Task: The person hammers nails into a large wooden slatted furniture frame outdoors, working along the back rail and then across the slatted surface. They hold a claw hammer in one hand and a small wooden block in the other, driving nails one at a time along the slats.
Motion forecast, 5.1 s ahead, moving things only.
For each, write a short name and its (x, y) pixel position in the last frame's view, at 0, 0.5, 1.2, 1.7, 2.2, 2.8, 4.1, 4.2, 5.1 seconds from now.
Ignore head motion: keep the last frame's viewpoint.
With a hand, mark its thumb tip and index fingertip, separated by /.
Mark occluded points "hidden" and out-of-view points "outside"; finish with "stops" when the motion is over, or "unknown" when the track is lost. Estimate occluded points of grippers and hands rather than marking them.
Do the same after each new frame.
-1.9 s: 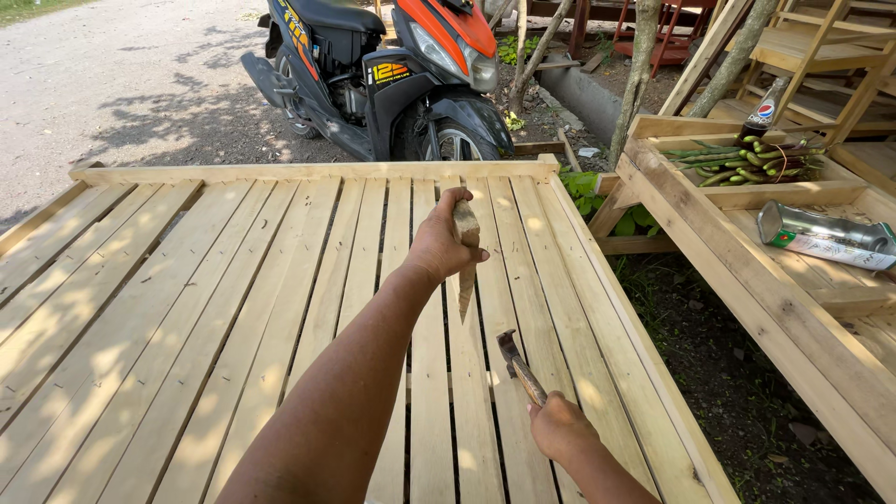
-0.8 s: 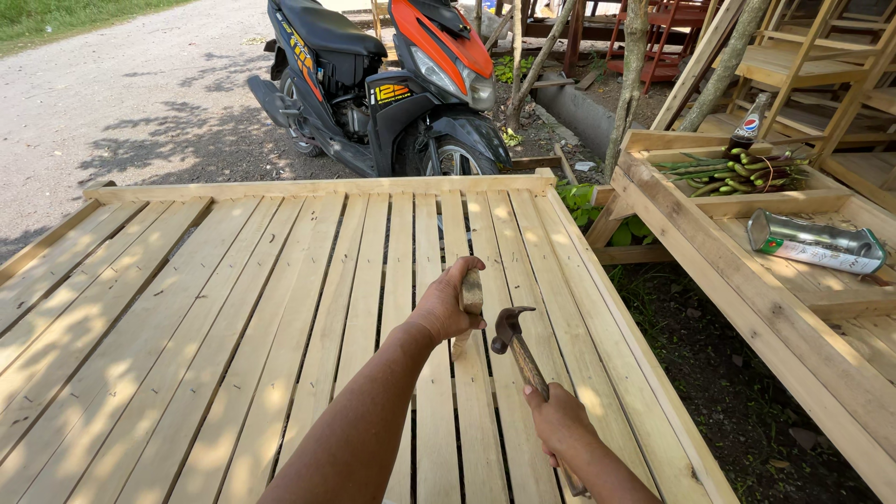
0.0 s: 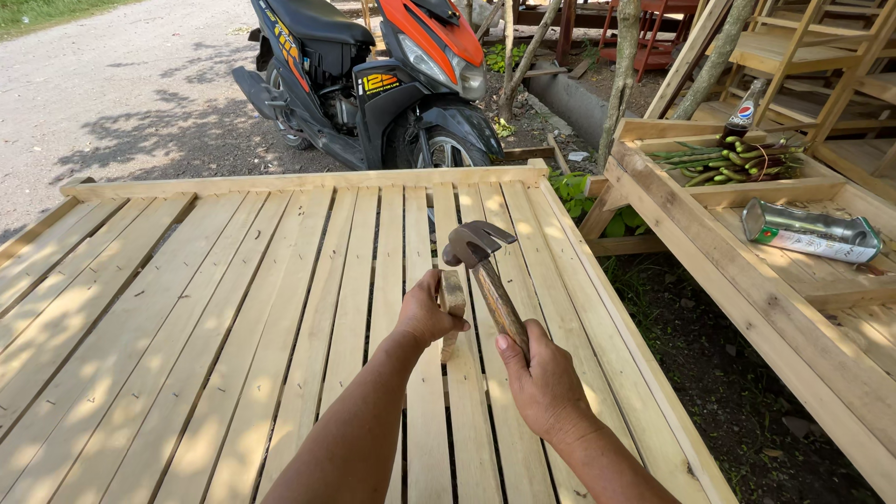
claw hammer with wooden handle: (494, 294) (515, 338) (511, 378) (522, 356) (514, 366) (511, 370) (508, 397) (505, 393) (441, 302)
small tapered wooden block: (451, 311) (447, 313) (442, 315) (445, 312) (445, 312) (448, 311) (418, 305) (410, 310) (409, 317)
left hand: (468, 330)/(450, 283) (464, 331)/(449, 278) (455, 332)/(444, 279) (460, 331)/(447, 278) (461, 329)/(446, 277) (463, 329)/(449, 276) (433, 329)/(425, 271) (429, 329)/(414, 275) (424, 336)/(410, 290)
right hand: (499, 336)/(517, 356) (518, 374)/(526, 393) (513, 415)/(525, 425) (519, 398)/(527, 408) (516, 410)/(526, 419) (516, 402)/(529, 420) (515, 425)/(532, 444) (510, 419)/(526, 441) (450, 345)/(470, 360)

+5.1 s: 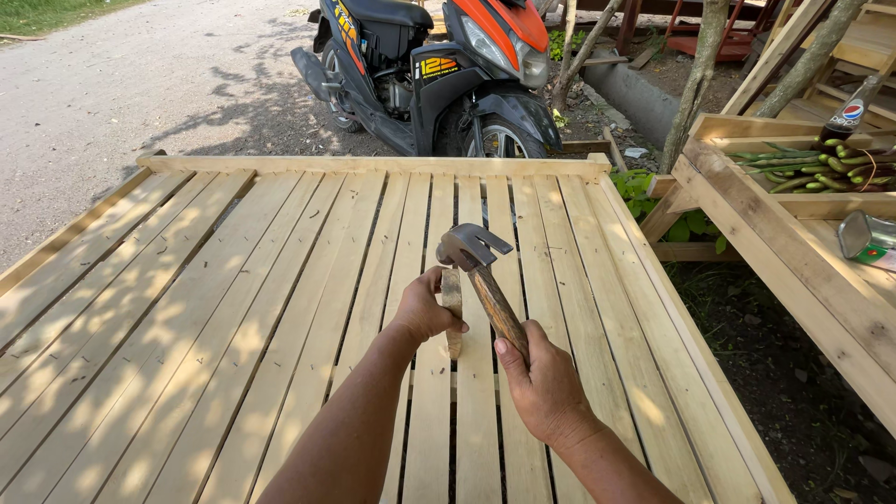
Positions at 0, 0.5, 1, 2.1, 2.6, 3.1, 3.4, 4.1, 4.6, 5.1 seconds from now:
claw hammer with wooden handle: (491, 297) (548, 335) (518, 426) (484, 431) (472, 433) (460, 434) (490, 435) (517, 371) (497, 302) (484, 316)
small tapered wooden block: (452, 308) (478, 306) (461, 308) (447, 310) (447, 313) (450, 310) (447, 312) (447, 308) (455, 314) (453, 324)
left hand: (466, 329)/(455, 281) (490, 338)/(476, 285) (479, 329)/(462, 275) (462, 325)/(447, 276) (462, 323)/(448, 273) (469, 321)/(451, 277) (464, 323)/(446, 277) (460, 309)/(439, 277) (468, 319)/(452, 287) (469, 324)/(451, 293)
right hand: (498, 342)/(516, 359) (550, 367)/(560, 395) (529, 458)/(547, 469) (495, 439)/(513, 445) unknown

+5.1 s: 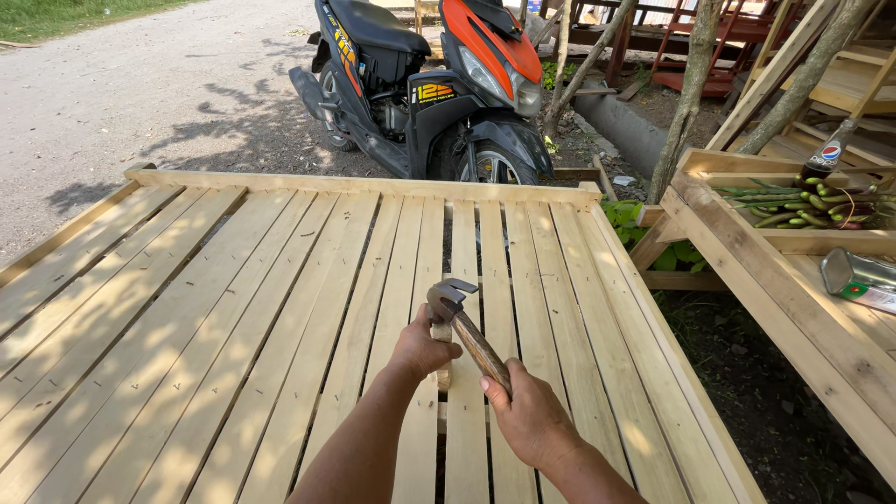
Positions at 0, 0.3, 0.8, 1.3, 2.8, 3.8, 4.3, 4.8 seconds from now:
claw hammer with wooden handle: (475, 343) (488, 320) (524, 357) (497, 430) (493, 434) (498, 439) (491, 415) (438, 321)
small tapered wooden block: (442, 349) (444, 341) (442, 342) (444, 342) (453, 337) (431, 296) (411, 316) (407, 328)
left hand: (459, 350)/(441, 317) (457, 354)/(442, 319) (454, 355)/(439, 318) (458, 352)/(443, 318) (467, 351)/(451, 319) (437, 316)/(428, 278) (423, 320)/(408, 290) (422, 329)/(404, 294)
right hand: (482, 374)/(501, 389) (497, 362)/(514, 383) (526, 392)/(536, 415) (508, 445)/(521, 461) (496, 457)/(515, 467) (498, 466)/(517, 479) (497, 437)/(514, 460) (446, 352)/(465, 372)

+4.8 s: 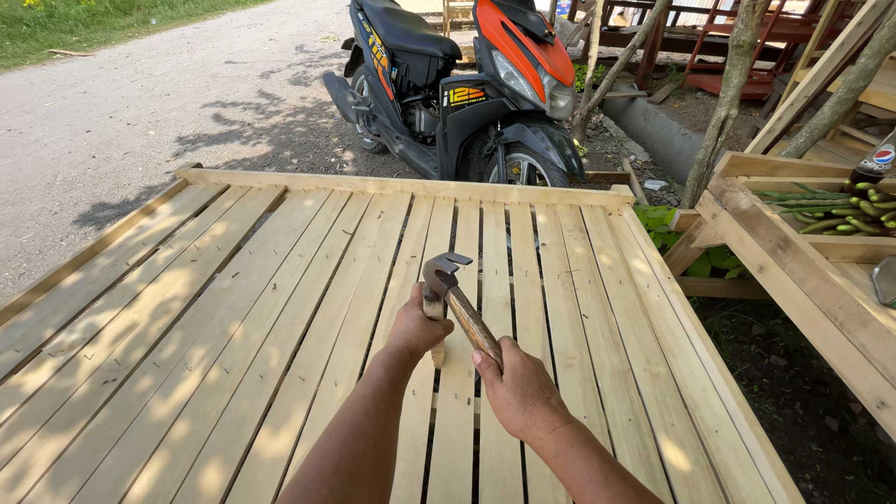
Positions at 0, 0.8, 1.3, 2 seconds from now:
claw hammer with wooden handle: (469, 319) (472, 327) (473, 325) (496, 297)
right hand: (476, 349)/(495, 370) (480, 359)/(496, 378) (486, 354)/(506, 371) (502, 340)/(513, 361)

